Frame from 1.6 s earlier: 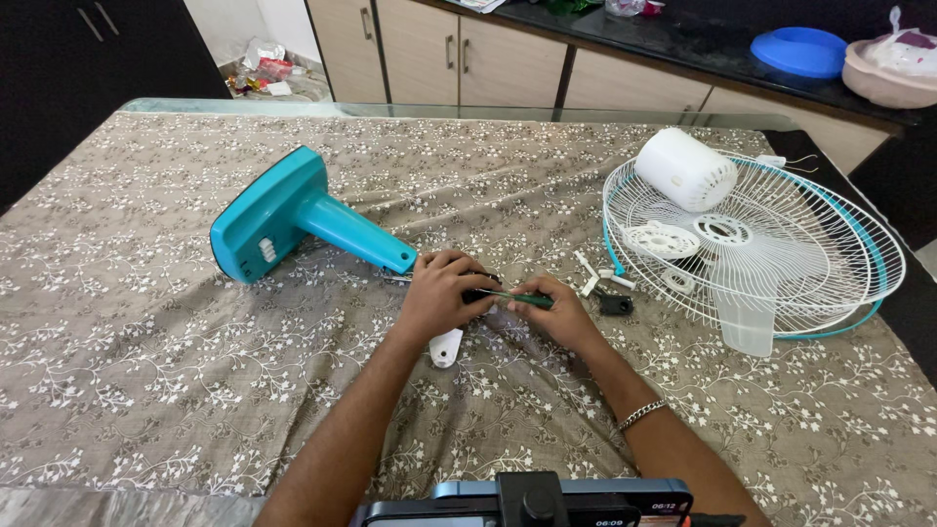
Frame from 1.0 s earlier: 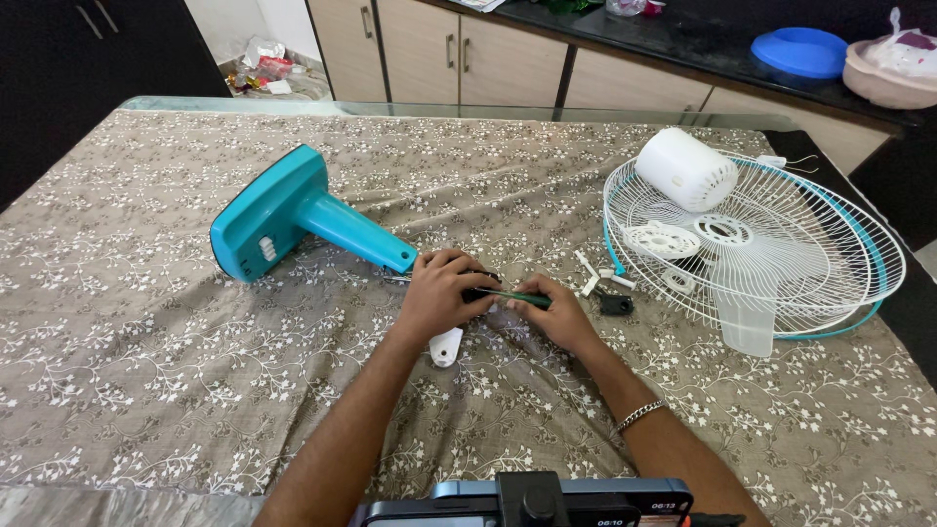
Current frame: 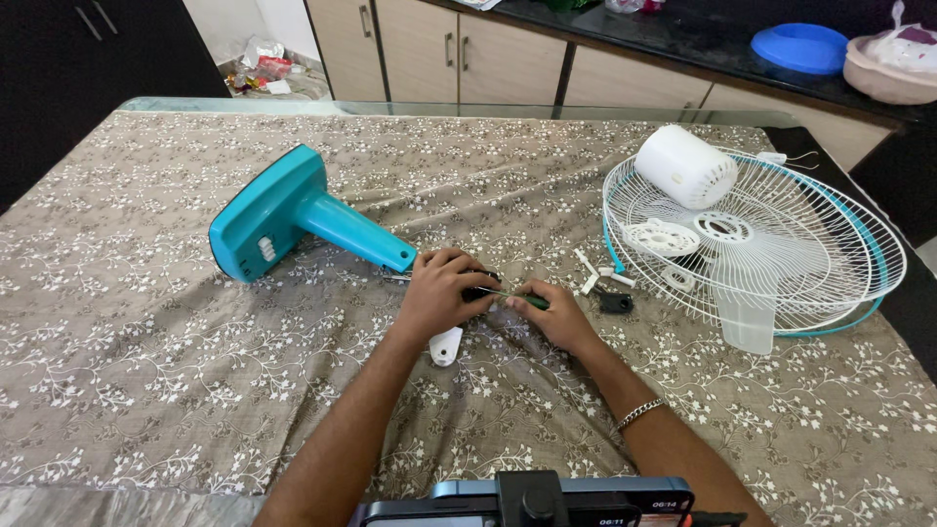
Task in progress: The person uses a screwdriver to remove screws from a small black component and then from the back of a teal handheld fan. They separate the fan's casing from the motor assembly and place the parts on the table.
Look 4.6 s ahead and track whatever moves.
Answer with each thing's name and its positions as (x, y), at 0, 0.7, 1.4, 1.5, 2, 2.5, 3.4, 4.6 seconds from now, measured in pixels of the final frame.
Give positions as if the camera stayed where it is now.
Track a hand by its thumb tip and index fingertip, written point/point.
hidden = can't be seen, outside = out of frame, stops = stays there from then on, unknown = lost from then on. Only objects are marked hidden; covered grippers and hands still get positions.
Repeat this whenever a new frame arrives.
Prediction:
metal fan motor with black gearbox: (470, 291) (468, 292) (468, 288) (468, 288) (463, 285) (477, 281) (488, 281) (473, 269)
green-handled screwdriver: (520, 296) (520, 296) (518, 294) (517, 295) (527, 290) (524, 293) (521, 294) (548, 280)
left hand: (494, 301)/(491, 287) (496, 303)/(492, 287) (486, 302)/(487, 269) (484, 299)/(487, 268) (477, 298)/(478, 274) (479, 298)/(481, 280) (480, 290)/(476, 277) (519, 296)/(521, 284)
right hand: (509, 304)/(515, 304) (511, 304)/(514, 299) (510, 306)/(511, 294) (510, 307)/(511, 293) (520, 293)/(518, 284) (512, 300)/(511, 292) (511, 299)/(510, 293) (530, 288)/(527, 293)

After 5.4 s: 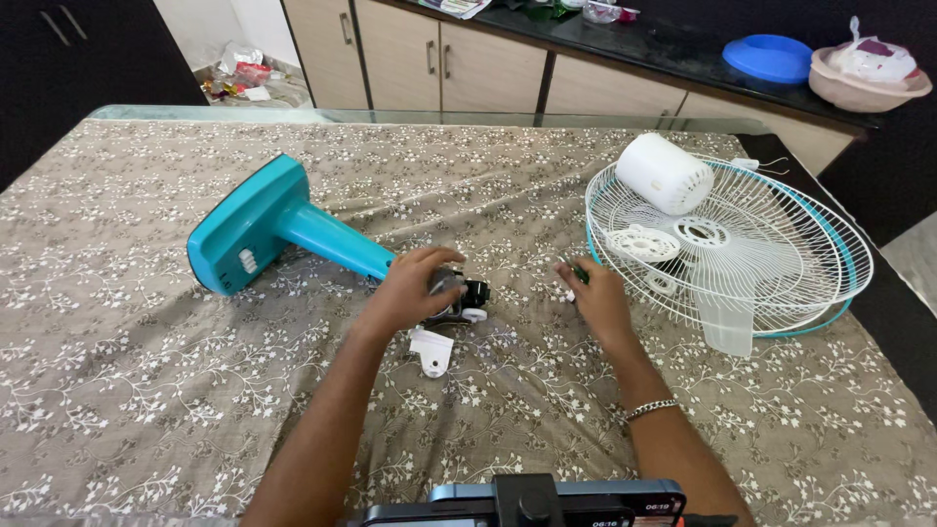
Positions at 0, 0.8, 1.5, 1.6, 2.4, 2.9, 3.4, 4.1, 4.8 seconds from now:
teal fan base with neck: (272, 222) (272, 222) (272, 222) (271, 227) (266, 226) (256, 235) (250, 233) (256, 260) (261, 267)
metal fan motor with black gearbox: (452, 293) (455, 299) (434, 306) (434, 306) (434, 306) (440, 288) (446, 263) (472, 255) (468, 254)
white plastic pivot bracket: (432, 351) (432, 351) (432, 351) (432, 351) (437, 354) (453, 338) (464, 311) (477, 305) (473, 309)
left hand: (459, 293)/(458, 263) (467, 286)/(462, 265) (351, 263)/(335, 266) (355, 267)/(334, 268) (353, 260)/(350, 248) (366, 263)/(347, 247) (351, 260)/(342, 251) (367, 263)/(349, 253) (366, 261)/(350, 254)
right hand: (557, 268)/(566, 275) (827, 414)/(845, 362) (876, 389)/(854, 358) outside/(920, 374) (442, 394)/(460, 341) (448, 363)/(465, 317) (470, 334)/(467, 289) (467, 325)/(484, 282) (508, 279)/(499, 288)

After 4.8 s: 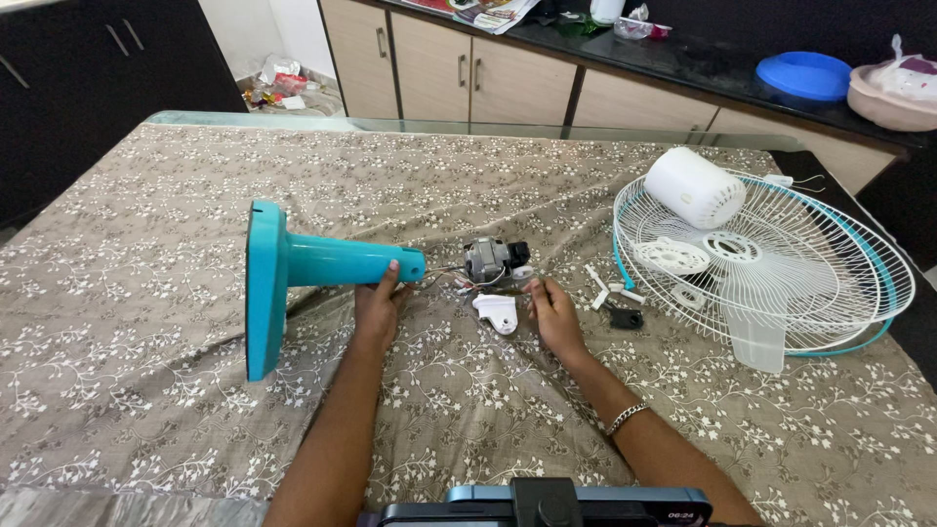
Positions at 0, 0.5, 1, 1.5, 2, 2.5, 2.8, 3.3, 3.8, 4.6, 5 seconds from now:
teal fan base with neck: (296, 265) (293, 254) (295, 257) (289, 260) (257, 286) (258, 287) (266, 287) (276, 287) (289, 271) (293, 262) (308, 270)
white plastic pivot bracket: (496, 312) (496, 312) (496, 312) (496, 312) (494, 313) (501, 328) (506, 319) (495, 319) (493, 318) (523, 290) (521, 288)
left hand: (393, 264)/(378, 256) (395, 262)/(380, 258) (396, 265)/(374, 256) (393, 263)/(378, 257) (371, 273)/(361, 258) (372, 275)/(357, 259) (377, 274)/(368, 261) (386, 269)/(372, 258) (392, 264)/(376, 257) (399, 265)/(381, 259) (416, 270)/(388, 262)
right hand: (531, 286)/(522, 295) (513, 267)/(527, 232) (499, 301)/(484, 235) (488, 297)/(484, 234) (504, 280)/(498, 254) (503, 300)/(507, 236) (507, 299)/(506, 232) (497, 300)/(493, 238) (496, 324)/(523, 280) (534, 307)/(535, 286) (534, 304)/(535, 284)

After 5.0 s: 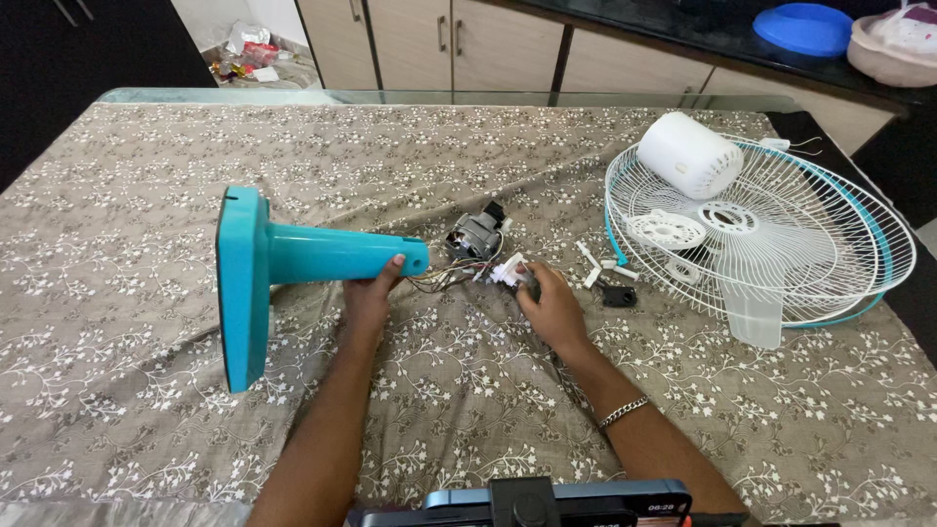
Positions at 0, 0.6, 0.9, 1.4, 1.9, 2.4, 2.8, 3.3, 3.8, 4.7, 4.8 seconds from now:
teal fan base with neck: (280, 261) (312, 257) (328, 287) (327, 294) (328, 287) (394, 265) (468, 279) (575, 304) (578, 301) (492, 252) (494, 252)
metal fan motor with black gearbox: (477, 233) (477, 233) (477, 233) (477, 233) (477, 233) (477, 233) (476, 244) (475, 252) (477, 247) (406, 215) (403, 211)
green-handled screwdriver: (527, 283) (523, 293) (521, 298) (521, 299) (512, 309) (516, 343) hidden hidden hidden hidden hidden
white plastic pivot bracket: (508, 271) (396, 200) stops
left hand: (396, 256)/(368, 247) (413, 261)/(399, 255) (430, 294)/(414, 301) (360, 263)/(349, 245) (272, 213)/(296, 232) (297, 221)/(356, 227) (357, 231)/(411, 237) (449, 271)/(493, 216) (453, 283)/(485, 223) (412, 233)/(405, 197) (409, 239)/(393, 193)
right hand: (522, 288)/(523, 266) (505, 293)/(523, 300) (507, 298)/(521, 304) (505, 297)/(513, 296) (486, 312)/(496, 301) (489, 357)/(477, 297) (543, 327)/(541, 282) (674, 296)/(646, 251) (670, 297)/(650, 255) (549, 245)/(541, 212) (551, 246)/(545, 213)

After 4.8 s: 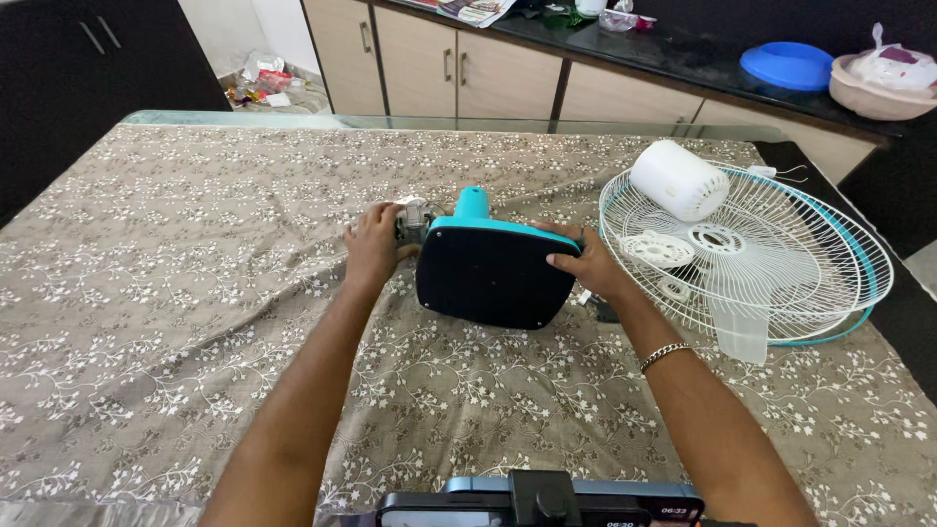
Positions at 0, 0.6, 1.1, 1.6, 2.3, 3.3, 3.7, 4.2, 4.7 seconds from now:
teal fan base with neck: (495, 265) (489, 266) (499, 264) (511, 261) (522, 267) (516, 268) (511, 272) (494, 290) (538, 263)
green-handled screwdriver: hidden hidden (519, 317) (510, 317) (521, 295) (588, 282) (590, 289) (593, 291) hidden
left hand: (413, 253)/(398, 208) (447, 271)/(427, 244) (466, 282)/(439, 257) (458, 284)/(445, 265) (461, 285)/(457, 267) (449, 248)/(453, 229) (445, 242)/(448, 222) (448, 250)/(443, 231) (450, 256)/(445, 225)
right hand: (548, 261)/(543, 229) (597, 238)/(599, 230) (523, 328)/(503, 291) (506, 326)/(503, 287) (535, 306)/(529, 306) (557, 291)/(593, 279) (560, 287)/(586, 284) (546, 299)/(566, 283) (599, 283)/(577, 272)

